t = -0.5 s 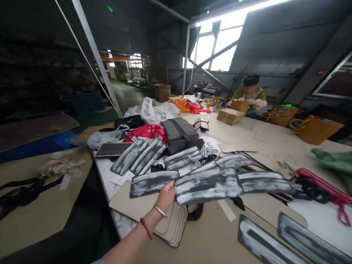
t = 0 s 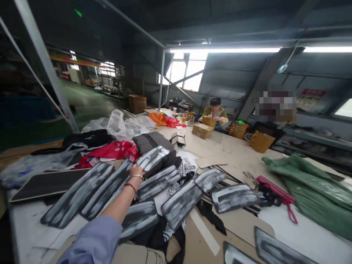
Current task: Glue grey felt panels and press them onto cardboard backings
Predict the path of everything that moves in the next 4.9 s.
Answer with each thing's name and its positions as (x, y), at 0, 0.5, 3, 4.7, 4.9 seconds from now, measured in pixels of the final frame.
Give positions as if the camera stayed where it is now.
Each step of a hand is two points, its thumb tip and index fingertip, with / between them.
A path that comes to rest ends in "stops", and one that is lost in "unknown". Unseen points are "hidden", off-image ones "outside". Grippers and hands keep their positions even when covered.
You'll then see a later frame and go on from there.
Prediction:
grey felt panel: (170, 183) (156, 160) stops

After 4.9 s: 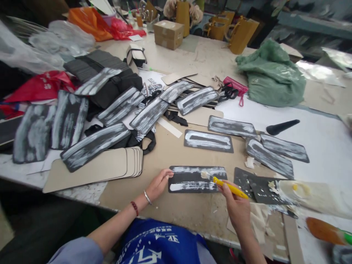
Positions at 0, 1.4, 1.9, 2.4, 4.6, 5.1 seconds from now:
grey felt panel: (198, 180) (196, 181) (197, 180) (198, 181) (201, 186) (221, 175)
yellow-handled glue brush: (225, 185) (201, 193) (243, 195) (226, 192) (318, 200) (331, 209)
left hand: (168, 177)/(172, 174) (166, 185)/(172, 182) (166, 178)/(167, 176) (171, 182)/(170, 186) (185, 198)/(174, 189) (201, 176)/(196, 173)
right hand: (225, 186)/(224, 182) (207, 194)/(206, 190) (242, 195)/(241, 192) (224, 192)/(222, 187) (326, 205)/(315, 199) (330, 206)/(318, 201)

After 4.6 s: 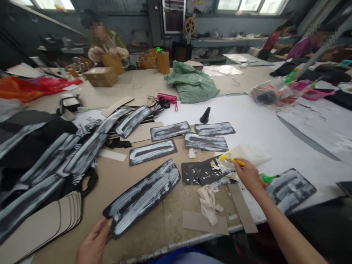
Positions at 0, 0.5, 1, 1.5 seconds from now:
grey felt panel: (143, 198) (165, 177) (165, 176) (164, 174)
yellow-handled glue brush: (234, 161) (239, 163) (233, 168) (254, 175)
left hand: (114, 220)/(110, 217) (140, 188)/(138, 188) unknown
right hand: (236, 162)/(235, 161) (236, 161)/(234, 161) (233, 171)/(232, 166) (251, 171)/(247, 168)

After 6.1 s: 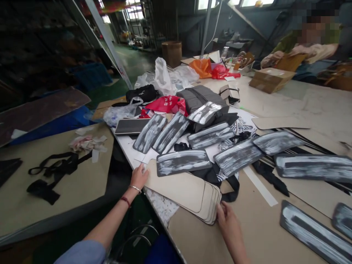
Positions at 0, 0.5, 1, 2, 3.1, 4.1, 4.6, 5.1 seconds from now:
stack of beige cardboard backings: (180, 191) (179, 193) (201, 253) outside outside stops
left hand: (148, 170)/(146, 165) (155, 174)/(154, 172) (179, 228)/(176, 224) outside unknown
right hand: (219, 205)/(220, 203) (202, 193)/(207, 194) outside outside unknown

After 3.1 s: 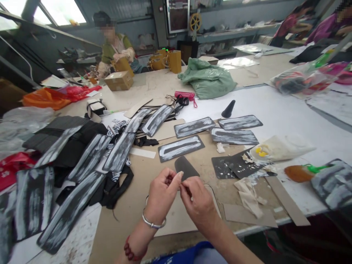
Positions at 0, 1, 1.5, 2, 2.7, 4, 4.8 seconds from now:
grey felt panel: (186, 169) (163, 182) (183, 206) (183, 210) (184, 209) (183, 209) (186, 210)
left hand: (182, 173)/(177, 182) (118, 204)/(117, 206) (144, 202)/(139, 209) (148, 205)/(145, 212) (149, 206)/(147, 213) (149, 207)/(145, 214) (173, 223)/(173, 203)
right hand: (183, 187)/(179, 190) (196, 165)/(194, 165) (219, 207)/(222, 213) (215, 209)/(220, 217) (215, 207)/(219, 216) stops

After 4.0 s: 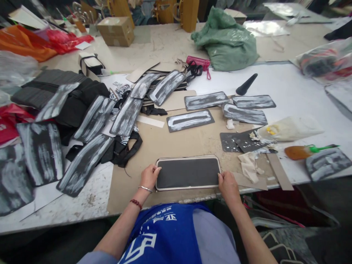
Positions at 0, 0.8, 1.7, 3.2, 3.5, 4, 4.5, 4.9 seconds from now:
grey felt panel: (188, 173) (190, 174) (190, 172) (188, 173) (189, 172) (189, 172) (180, 173) (139, 179)
single beige cardboard backing: (188, 174) (188, 174) (188, 174) (188, 173) (189, 172) (189, 171) (179, 173) (134, 181)
left hand: (160, 168)/(157, 173) (182, 181)/(183, 166) (180, 181)/(182, 167) (158, 174)/(157, 173) (158, 175)/(156, 170) (160, 171)/(160, 172) (148, 175)/(149, 173) (99, 191)/(105, 188)
right hand: (220, 174)/(221, 179) (219, 174)/(221, 179) (212, 169)/(217, 156) (218, 167)/(217, 168) (218, 166)/(219, 161) (217, 164)/(217, 165) (211, 161)/(212, 165) (165, 161)/(171, 164)

